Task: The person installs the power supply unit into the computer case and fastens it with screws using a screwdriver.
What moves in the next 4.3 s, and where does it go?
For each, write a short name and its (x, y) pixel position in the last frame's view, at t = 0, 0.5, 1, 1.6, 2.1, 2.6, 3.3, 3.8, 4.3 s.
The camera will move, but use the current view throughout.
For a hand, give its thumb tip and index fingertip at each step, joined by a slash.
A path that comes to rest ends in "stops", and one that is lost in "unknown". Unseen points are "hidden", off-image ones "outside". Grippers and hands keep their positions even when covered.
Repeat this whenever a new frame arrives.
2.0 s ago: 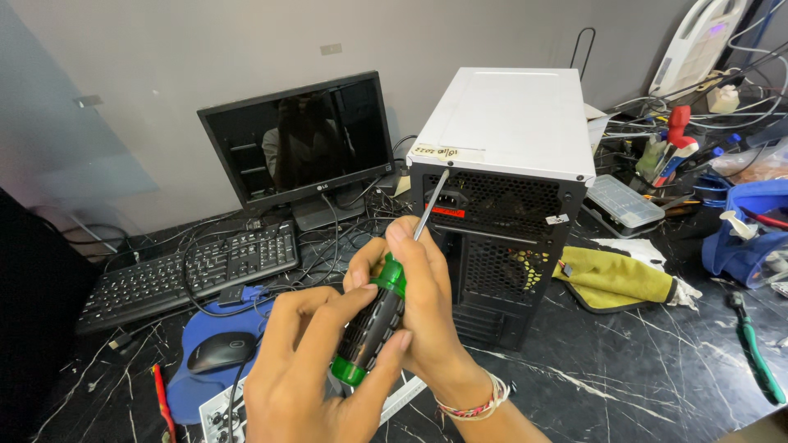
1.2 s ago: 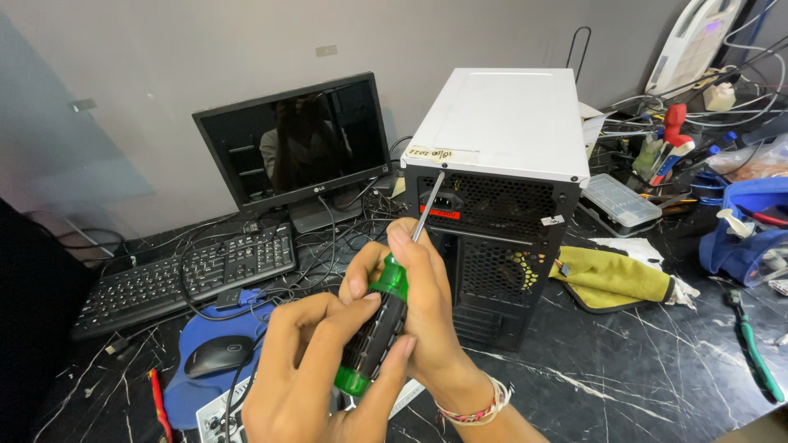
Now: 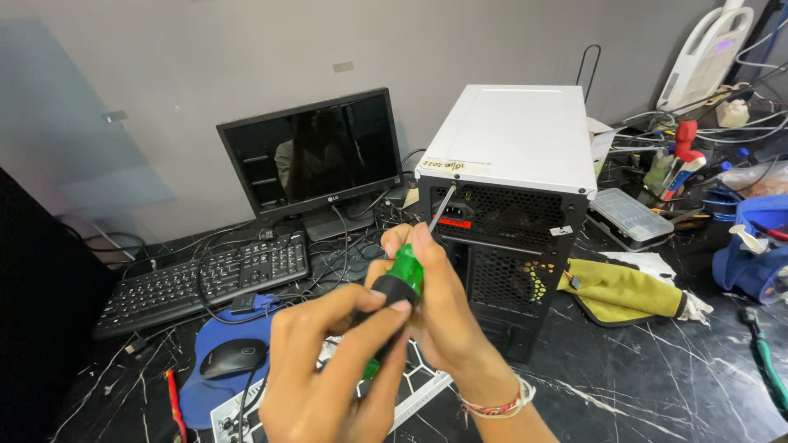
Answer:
left hand: (402, 313)/(402, 308) (382, 334)/(416, 340) (386, 342)/(399, 315) (414, 356)/(374, 325) (417, 346)/(384, 320) (389, 343)/(398, 315) (409, 367)/(382, 320) (431, 349)/(381, 300) (421, 348)/(378, 317)
right hand: (424, 226)/(391, 257) (419, 232)/(398, 248) (429, 242)/(409, 245) (430, 241)/(408, 247) (447, 248)/(400, 265) (429, 260)/(395, 293) (443, 248)/(410, 269) (450, 246)/(406, 286) (444, 244)/(411, 284)

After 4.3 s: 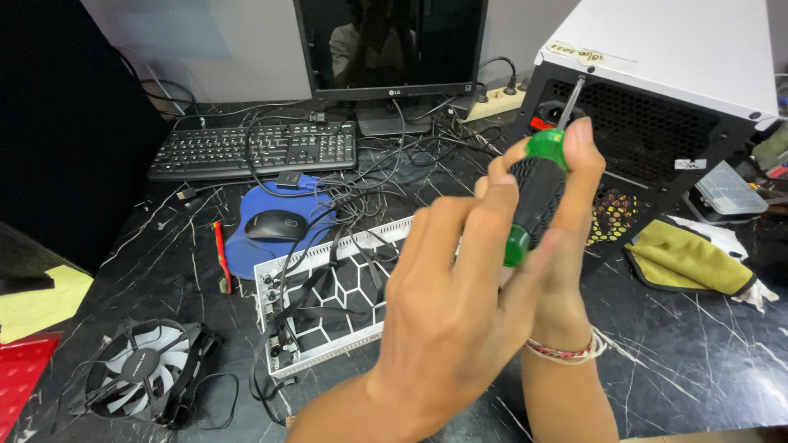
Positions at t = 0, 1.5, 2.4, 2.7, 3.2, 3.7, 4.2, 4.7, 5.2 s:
green and black screwdriver: (545, 160) (568, 139) (573, 151) (555, 155) (545, 222) (643, 306) (586, 326) (585, 343) (591, 344)
left hand: (550, 231)/(506, 186) (529, 217)/(538, 207) (536, 220)/(509, 204) (515, 233)/(494, 210) (600, 390)/(538, 307) (603, 251)/(571, 262) (526, 297)/(521, 303) (513, 335)/(504, 331) (520, 338)/(505, 335)
right hand: (588, 127)/(526, 170) (567, 159)/(510, 150) (568, 141)/(505, 149) (535, 155)/(492, 161) (523, 214)/(479, 231) (590, 280)/(603, 314) (562, 328)/(566, 310) (564, 349)/(567, 331) (589, 333)/(592, 316)

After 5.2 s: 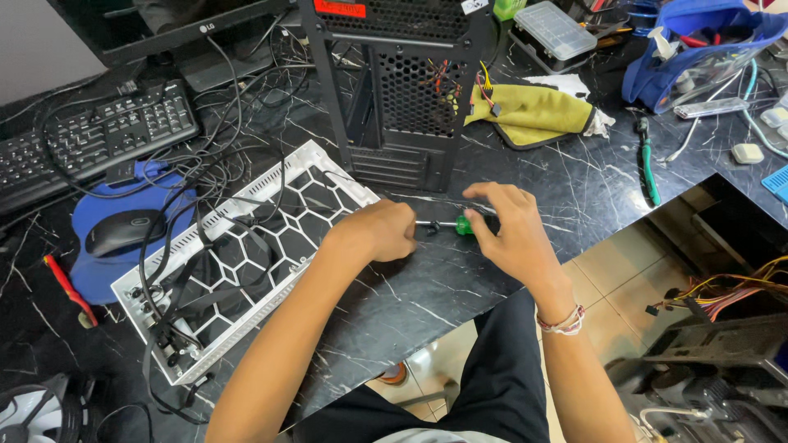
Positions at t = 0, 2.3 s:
left hand: (410, 245)/(400, 248) (424, 200)/(414, 208)
right hand: (467, 215)/(464, 199) (487, 190)/(486, 204)

